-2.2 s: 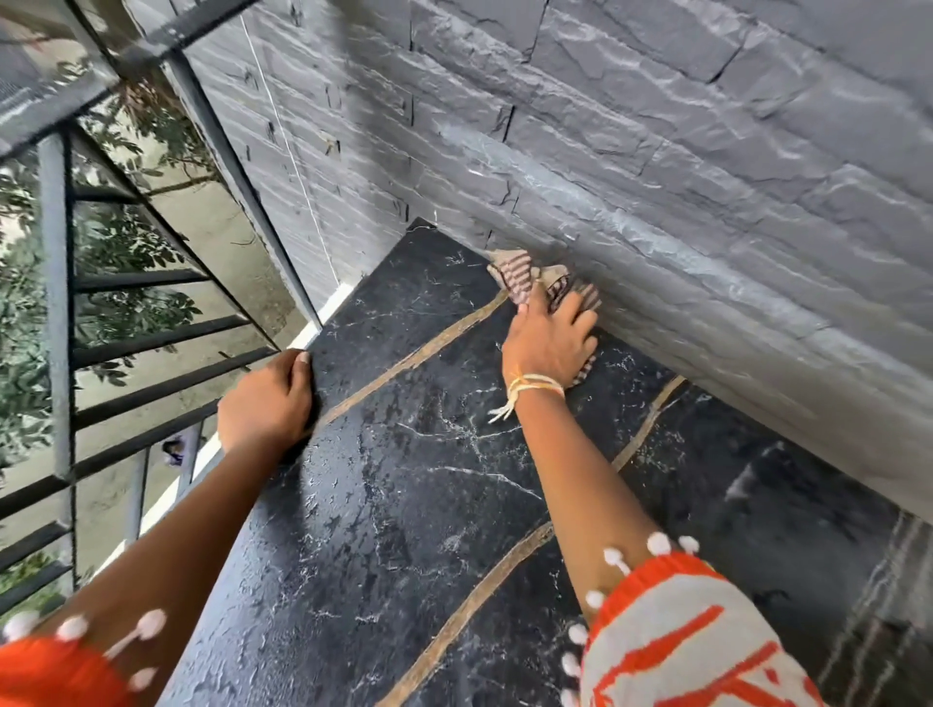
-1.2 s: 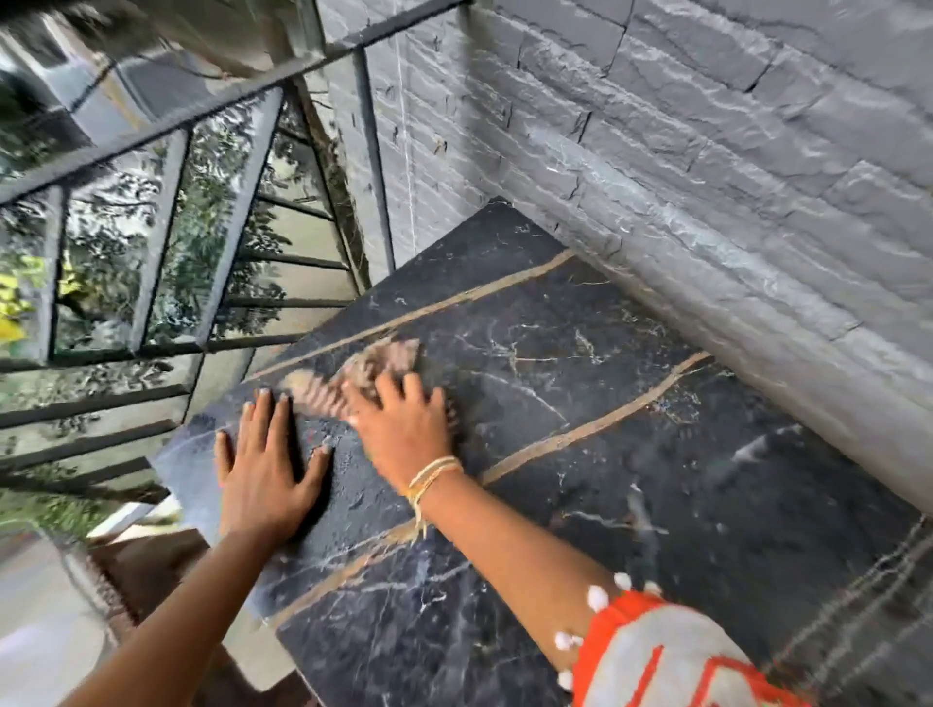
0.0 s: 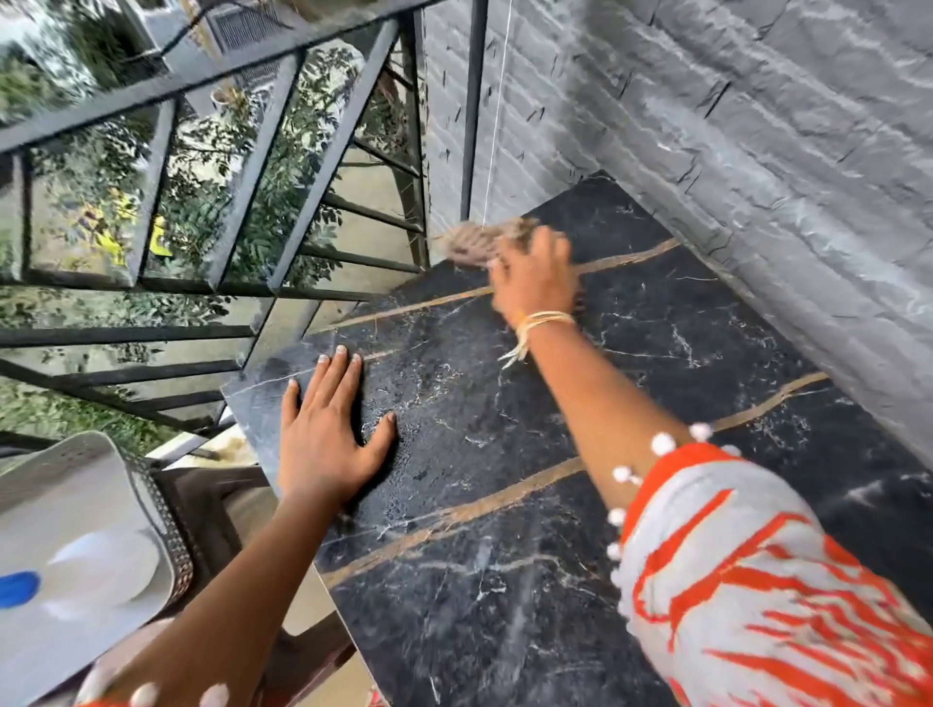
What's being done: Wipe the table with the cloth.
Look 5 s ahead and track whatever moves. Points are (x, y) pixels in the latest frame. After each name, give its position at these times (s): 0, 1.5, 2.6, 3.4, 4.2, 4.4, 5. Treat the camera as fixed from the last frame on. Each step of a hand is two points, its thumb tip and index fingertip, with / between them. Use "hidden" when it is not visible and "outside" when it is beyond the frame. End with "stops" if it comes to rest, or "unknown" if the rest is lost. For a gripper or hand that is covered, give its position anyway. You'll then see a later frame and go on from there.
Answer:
checked brown cloth: (496, 245) (349, 329) (343, 451) (385, 347) (599, 272) (608, 263) (633, 203)
left hand: (391, 413)/(357, 355) (256, 446)/(273, 450) (267, 474)/(264, 445) (270, 480)/(265, 467) (394, 381)/(382, 337) (495, 356)/(457, 282) (518, 390)/(468, 279)
right hand: (500, 265)/(509, 250) (323, 374)/(333, 342) (327, 505)/(333, 466) (360, 389)/(379, 349) (598, 296)/(615, 277) (600, 286)/(619, 271) (628, 222)/(640, 204)

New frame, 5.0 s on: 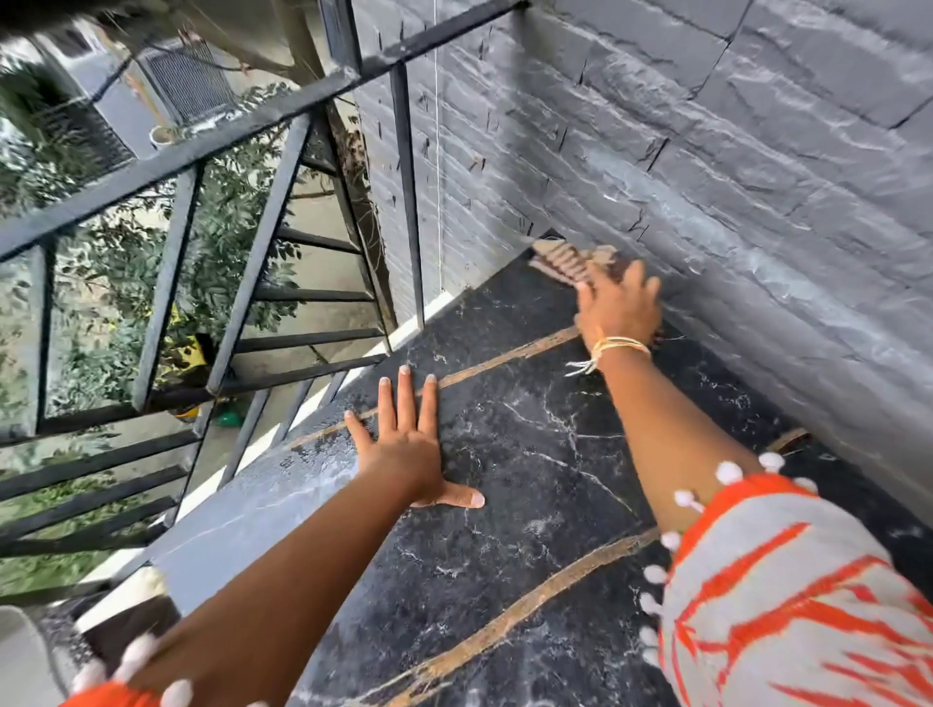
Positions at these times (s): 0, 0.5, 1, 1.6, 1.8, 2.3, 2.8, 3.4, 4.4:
checked brown cloth: (586, 265) (665, 337) (223, 528) outside (425, 595) (306, 681) (466, 514) (701, 371) (608, 371)
left hand: (489, 499)/(422, 375) (490, 498)/(427, 375) (210, 591)/(157, 551) (224, 703)/(234, 690) (227, 686)/(232, 689) (213, 686)/(206, 670) (345, 564)/(329, 513) (535, 526)/(505, 428) (535, 521)/(503, 425)
right hand: (583, 286)/(594, 264) (622, 355)/(643, 335) (263, 535)/(250, 506) (323, 690)/(291, 661) (483, 526)/(471, 492) (329, 651)/(343, 590) (499, 481)/(491, 450) (684, 396)/(705, 361) (585, 406)/(586, 358)

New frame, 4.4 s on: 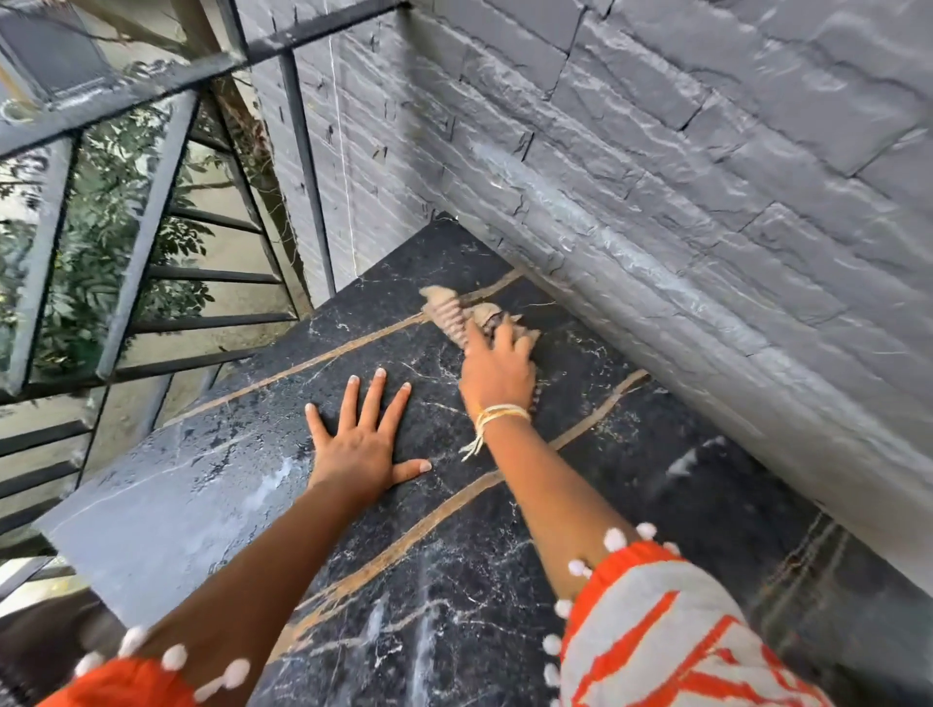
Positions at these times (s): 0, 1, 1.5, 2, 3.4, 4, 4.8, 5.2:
checked brown cloth: (481, 321) outside outside outside outside stops
white spray bottle with blue nozzle: outside outside outside outside outside outside outside (747, 670)
left hand: (434, 459)/(405, 381) outside outside outside outside outside outside (504, 698)/(517, 667)
right hand: (479, 363)/(479, 321) outside outside outside outside outside outside (724, 602)/(738, 625)

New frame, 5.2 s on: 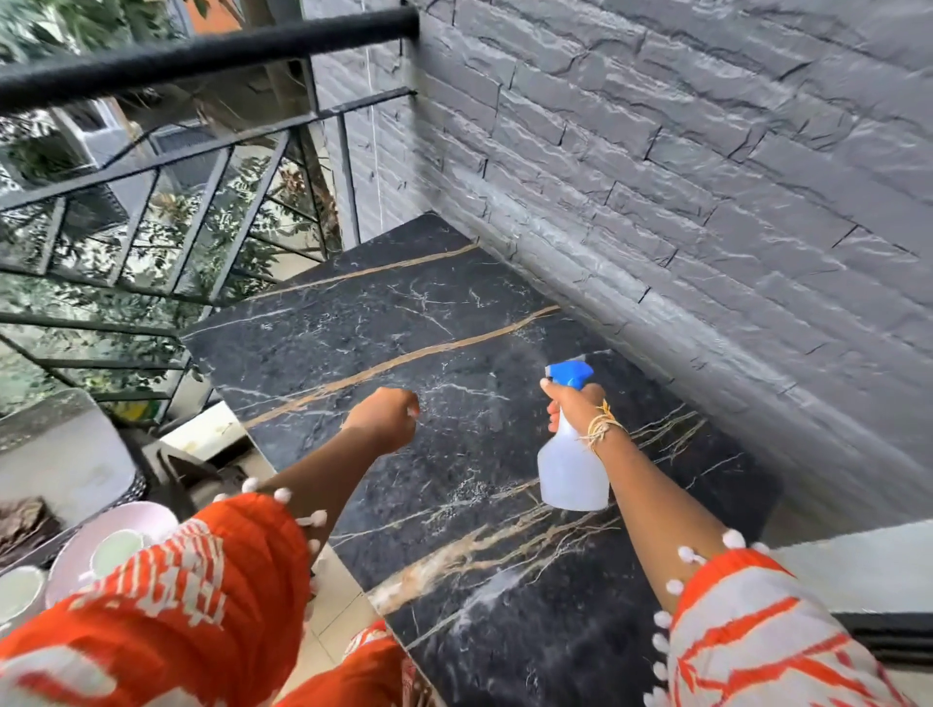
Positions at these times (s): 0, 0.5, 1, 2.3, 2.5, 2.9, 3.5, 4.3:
checked brown cloth: (20, 528) (20, 528) (20, 528) (20, 528) (20, 528) (20, 528) outside outside
white spray bottle with blue nozzle: (571, 449) (609, 417) (559, 390) (403, 506) (344, 506) (145, 485) (64, 479) (43, 488)
left hand: (402, 415)/(417, 416) (439, 374)/(440, 357) (432, 392)/(427, 360) (267, 504)/(253, 465) (208, 514)/(198, 472) (19, 529)/(13, 498) (11, 550)/(11, 518) outside
right hand: (541, 382)/(550, 398) (590, 348)/(596, 364) (537, 322)/(542, 338) (325, 461)/(342, 476) (253, 455)/(268, 461) (31, 448)/(59, 441) outside/(24, 467) outside/(3, 505)

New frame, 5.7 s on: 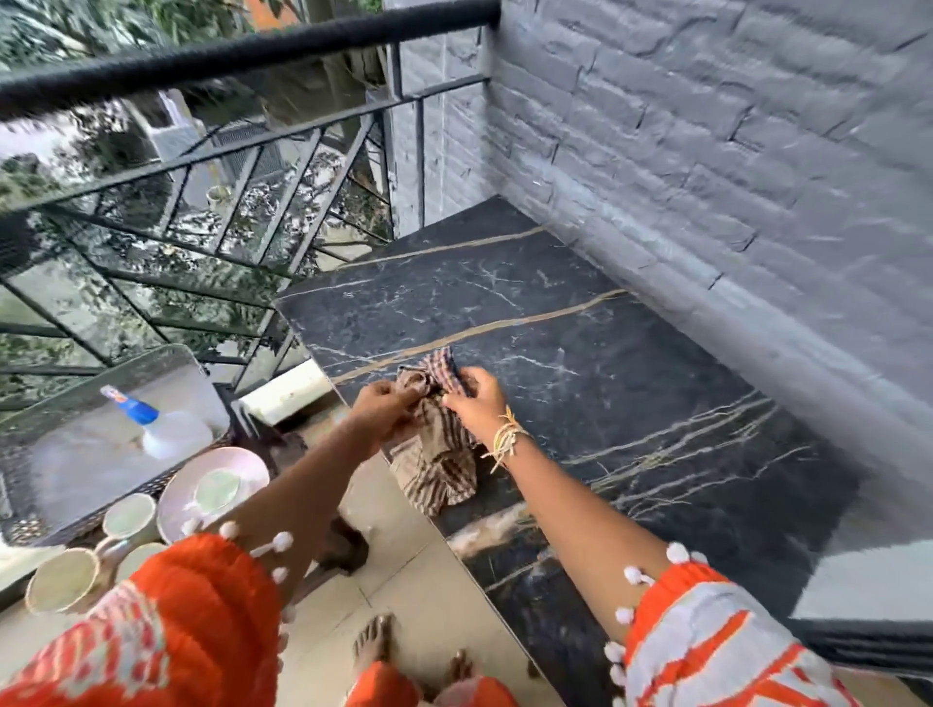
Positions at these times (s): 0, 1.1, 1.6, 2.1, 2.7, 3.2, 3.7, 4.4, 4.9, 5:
checked brown cloth: (433, 437) (414, 393) (492, 364) (434, 432) (600, 335) (568, 356) (544, 315) (545, 321) (630, 333) (623, 330)
left hand: (423, 395)/(416, 398) (348, 366)/(345, 342) (348, 369)/(345, 335) (396, 344)/(406, 321) (501, 336)/(495, 301) stops
right hand: (449, 401)/(458, 378) (384, 381)/(378, 350) (478, 343)/(479, 319) (422, 424)/(397, 402) (593, 319)/(592, 299) (571, 335)/(555, 312) (531, 302)/(532, 279) (529, 316)/(525, 291) (625, 319)/(631, 299) (606, 319)/(615, 298)

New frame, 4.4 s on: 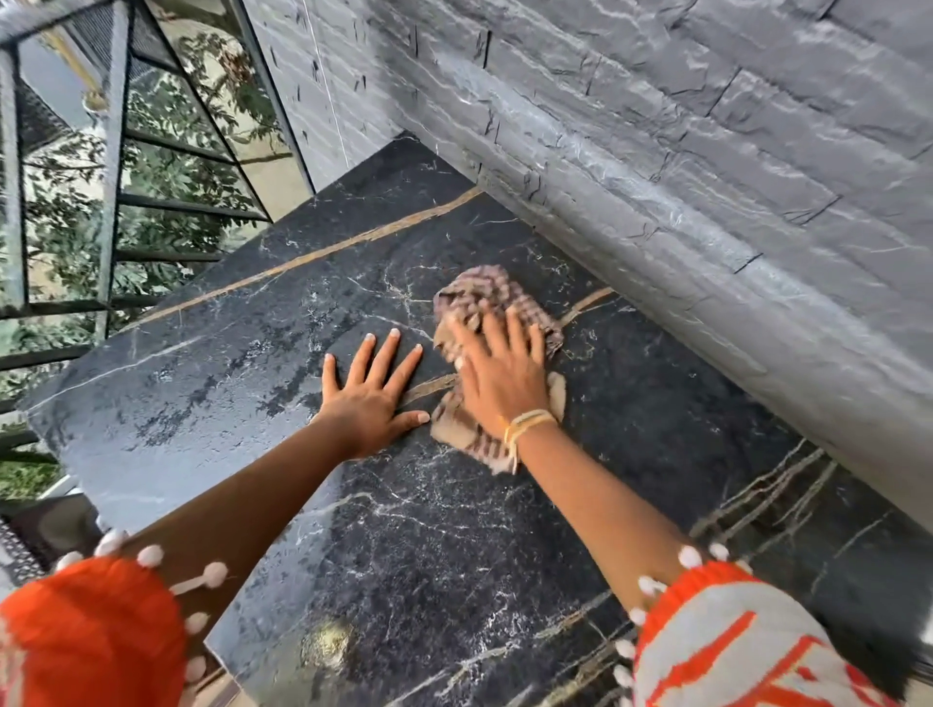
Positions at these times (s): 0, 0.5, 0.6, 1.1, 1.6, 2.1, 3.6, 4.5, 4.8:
checked brown cloth: (496, 361) (624, 364) (613, 366) (478, 433) (352, 473) (500, 401) (610, 396) (553, 395) (631, 392)
left hand: (431, 408)/(418, 343) (430, 410)/(419, 346) (429, 411)/(419, 346) (280, 496)/(260, 437) (256, 524)/(243, 445) (262, 515)/(242, 447) (470, 429)/(460, 366) stops
right hand: (468, 371)/(458, 326) (616, 346)/(622, 309) (587, 354)/(599, 315) (458, 432)/(436, 387) (321, 491)/(305, 442) (482, 394)/(489, 351) (572, 389)/(580, 347) (524, 400)/(527, 354) (613, 384)/(622, 342)

